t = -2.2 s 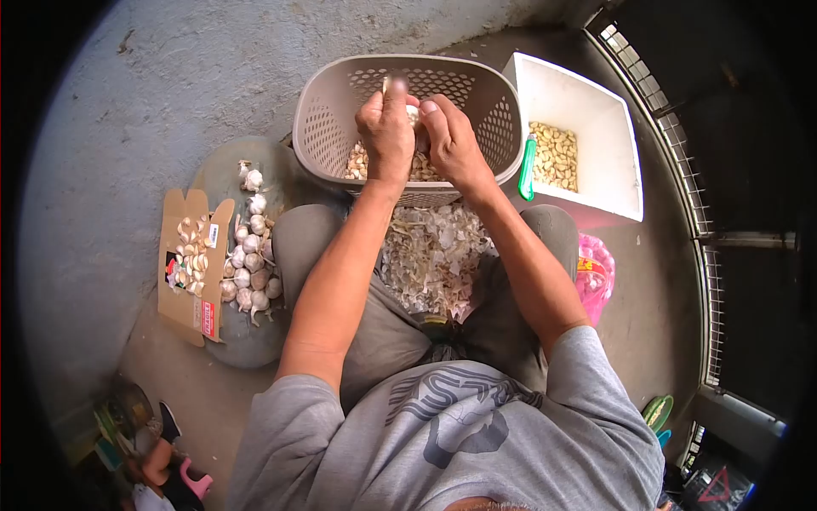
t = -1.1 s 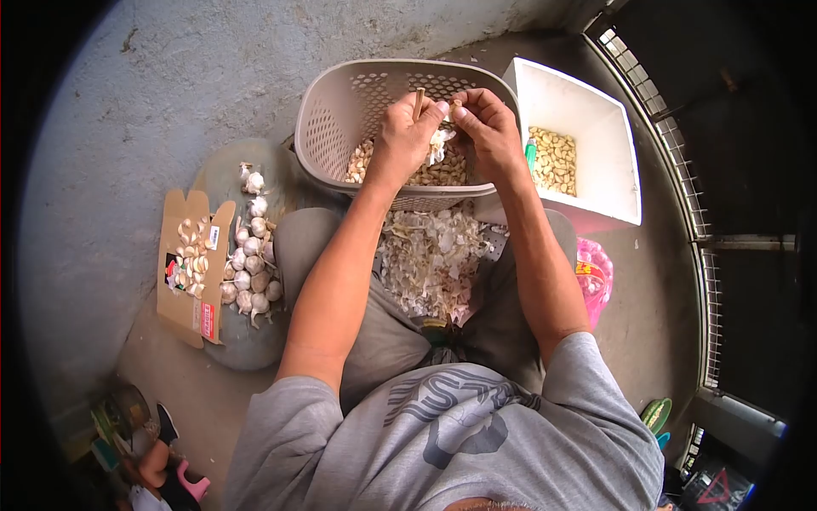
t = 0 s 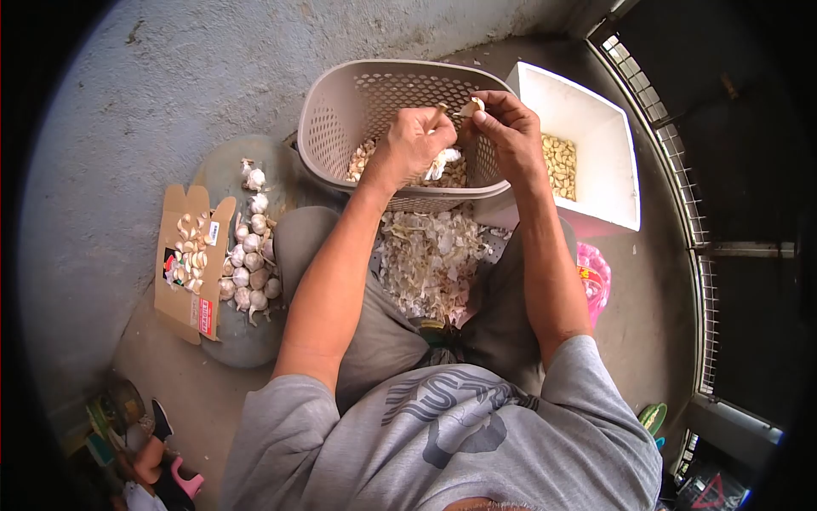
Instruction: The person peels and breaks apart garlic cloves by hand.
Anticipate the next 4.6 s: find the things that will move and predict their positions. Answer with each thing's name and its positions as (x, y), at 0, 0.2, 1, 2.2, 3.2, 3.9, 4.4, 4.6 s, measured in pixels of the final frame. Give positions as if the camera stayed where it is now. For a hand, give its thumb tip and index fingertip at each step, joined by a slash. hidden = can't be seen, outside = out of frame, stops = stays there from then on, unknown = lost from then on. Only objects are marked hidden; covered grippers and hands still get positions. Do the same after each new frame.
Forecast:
garlic bulb with stem: (442, 160) (444, 165) (438, 152) (435, 145) (441, 155) (437, 148) (436, 199) (448, 199)
garlic clove: (474, 107) (468, 115) (450, 129) (454, 122) (460, 122) (459, 126) (472, 119) (472, 119)
left hand: (455, 133)/(451, 142) (460, 135)/(442, 142) (442, 121)/(436, 129) (440, 120)/(431, 132) (448, 127)/(438, 133) (440, 117)/(446, 123) (467, 203)/(447, 193) (477, 210)/(463, 199)
right hand: (477, 111)/(474, 99) (474, 115)/(468, 105) (451, 136)/(447, 122) (455, 115)/(447, 109) (460, 127)/(459, 113) (464, 124)/(459, 117) (486, 107)/(463, 109) (487, 108)/(463, 110)

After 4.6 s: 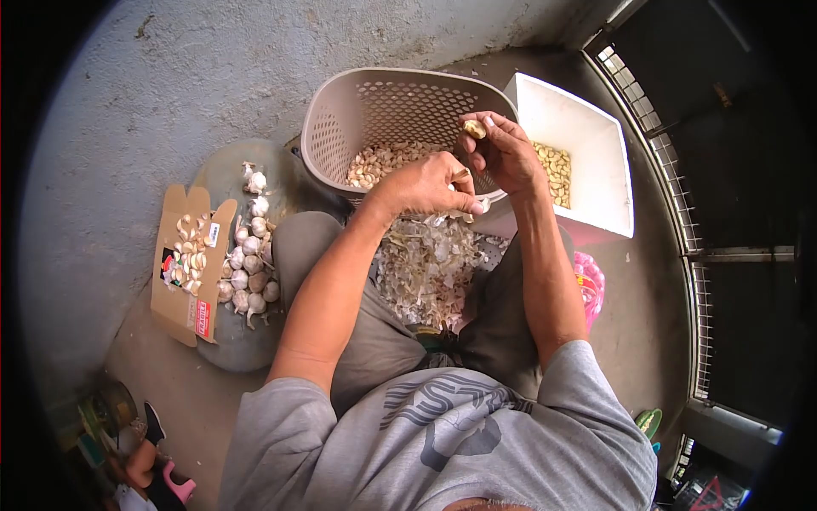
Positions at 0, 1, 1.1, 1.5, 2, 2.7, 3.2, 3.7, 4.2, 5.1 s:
garlic bulb with stem: (449, 204) (443, 160) (442, 159) (433, 140) (436, 134) (440, 147) (443, 150) (441, 152) (448, 153) (422, 136)
garlic clove: (474, 128) (460, 137) (459, 136) hidden hidden hidden hidden hidden hidden hidden
small garlic clove: hidden hidden hidden hidden hidden hidden hidden hidden (470, 128) (491, 166)
left hand: (477, 216)/(463, 205) (446, 132)/(443, 136) (446, 129)/(441, 135) (433, 101)/(433, 122) (426, 98)/(441, 123) (434, 108)/(447, 137) (435, 102)/(448, 131) (439, 103)/(447, 129) (456, 116)/(450, 131) (422, 108)/(423, 111)
right hand: (488, 117)/(465, 119) (467, 144)/(462, 124) (463, 144)/(459, 119) (431, 144)/(427, 137) (445, 132)/(447, 133) (438, 140)/(451, 138) (446, 141)/(449, 135) (459, 145)/(450, 137) (471, 126)/(466, 124) (501, 148)/(480, 153)

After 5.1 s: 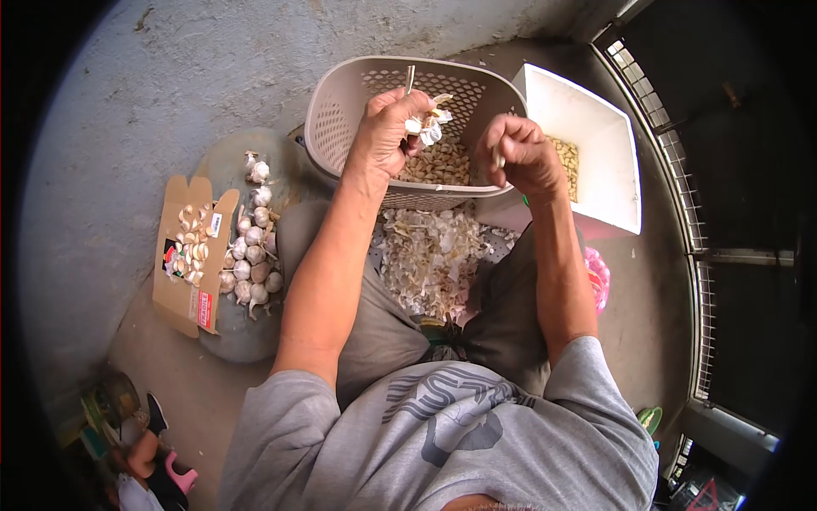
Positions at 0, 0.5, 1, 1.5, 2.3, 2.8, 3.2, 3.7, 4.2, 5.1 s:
garlic bulb with stem: (428, 125) (442, 143) (445, 139) (437, 133) (455, 134) (455, 131) (449, 128) (442, 124) (451, 131) (448, 125)
left hand: (428, 97)/(429, 100) (454, 108)/(455, 117) (454, 103)/(454, 114) (447, 94)/(443, 110) (460, 95)/(452, 122) (449, 90)/(449, 121) (429, 86)/(444, 115) (415, 78)/(450, 109) (450, 89)/(464, 114) (450, 94)/(459, 114)
right hand: (510, 139)/(488, 144) (452, 132)/(456, 137) (483, 115)/(473, 121) (482, 119)/(475, 129) (461, 120)/(463, 122) (462, 113)/(462, 125) (441, 125)/(449, 114) (476, 132)/(466, 144) (455, 131)/(467, 139) (485, 102)/(468, 115)

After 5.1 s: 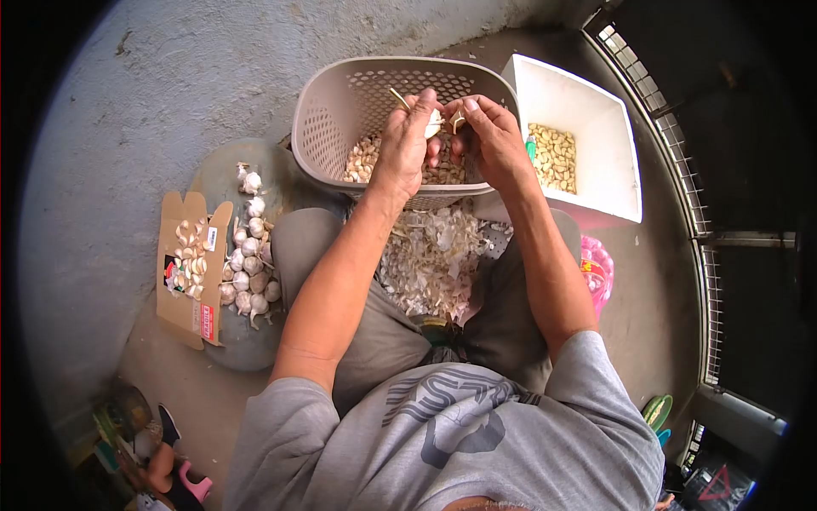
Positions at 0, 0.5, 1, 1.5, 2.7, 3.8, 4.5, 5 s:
garlic bulb with stem: (431, 124) (423, 117) (429, 124) (416, 120) (426, 124) (413, 118) (427, 129) (420, 129)
left hand: (431, 92)/(442, 112) (447, 112)/(446, 124) (451, 126)/(449, 134) (443, 112)/(441, 118) (439, 121)/(431, 117) (431, 115)/(424, 120) (457, 125)/(450, 139) (447, 129)/(449, 131)
right hand: (468, 97)/(452, 112) (450, 119)/(451, 118) (461, 136)/(471, 123) (452, 129)/(454, 114) (445, 125)/(459, 122) (461, 134)/(451, 120) (453, 136)/(450, 125) (450, 138)/(452, 126)

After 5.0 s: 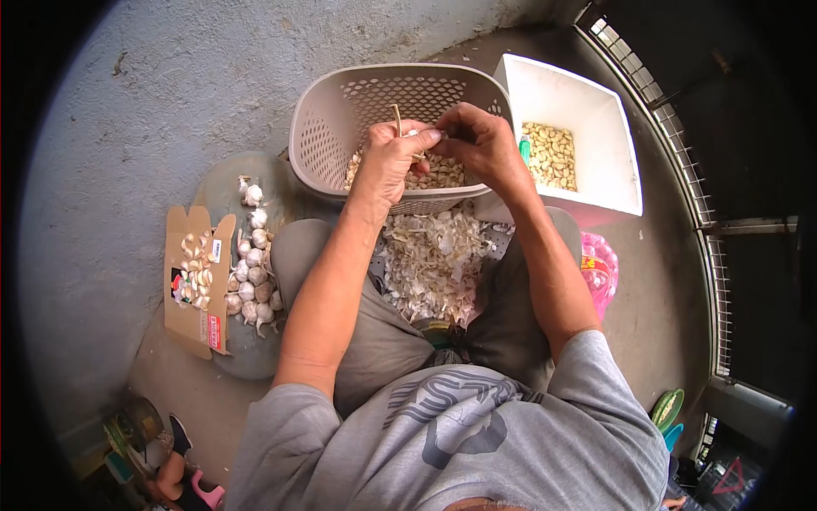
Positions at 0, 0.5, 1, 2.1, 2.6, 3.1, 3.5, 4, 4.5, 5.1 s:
garlic bulb with stem: (410, 135) (405, 133) (410, 134) (406, 132) (422, 140) (418, 139) (410, 133) (409, 131) (419, 143) (437, 178)
left hand: (435, 133)/(438, 135) (434, 124)/(437, 128) (433, 134)/(439, 138) (433, 127)/(432, 137) (441, 138)/(435, 140) (435, 139)/(430, 148) (433, 131)/(432, 140) (429, 126)/(427, 135) (432, 107)/(428, 131) (469, 153)/(460, 162)
right hand: (440, 142)/(440, 130) (444, 138)/(450, 126) (438, 142)/(442, 134) (447, 126)/(437, 121) (457, 124)/(452, 108) (447, 141)/(441, 131) (442, 139)/(441, 113) (441, 126)/(440, 129) (447, 124)/(442, 118) (455, 141)/(463, 158)

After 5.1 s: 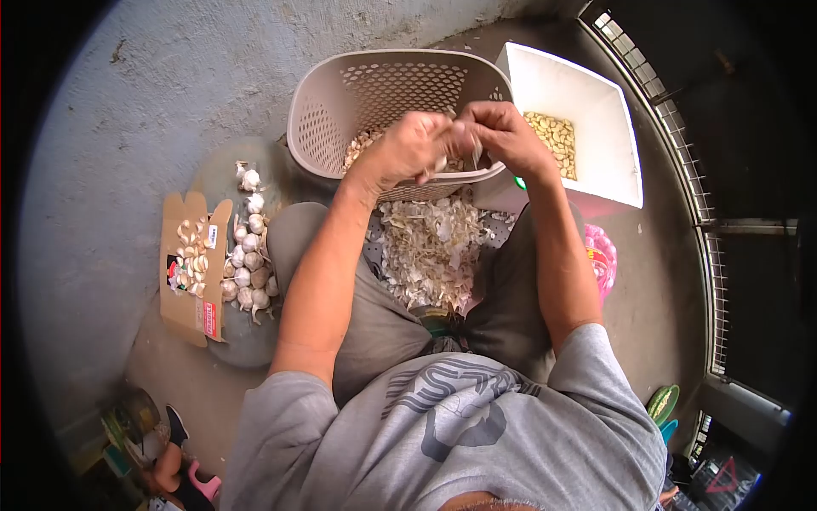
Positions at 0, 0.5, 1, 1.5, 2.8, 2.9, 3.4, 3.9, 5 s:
garlic bulb with stem: (438, 160) (426, 147) (415, 135) (424, 117) hidden hidden hidden hidden hidden
garlic clove: hidden hidden hidden hidden (444, 109) (450, 110) (458, 120) (464, 186) (452, 191)
left hand: (471, 135)/(462, 145) (451, 139)/(442, 136) (412, 82)/(438, 107) (405, 82)/(423, 106) (433, 107)/(436, 115) (433, 105)/(432, 116) (461, 143)/(449, 144) (451, 188)/(456, 191) (444, 188)/(450, 194)
right hand: (457, 124)/(464, 141) (451, 159)/(453, 160) (425, 141)/(425, 134) (420, 121)/(432, 118) (456, 101)/(441, 96) (460, 101)/(447, 97) (459, 116)/(461, 108) (460, 193)/(464, 180) (451, 194)/(458, 190)

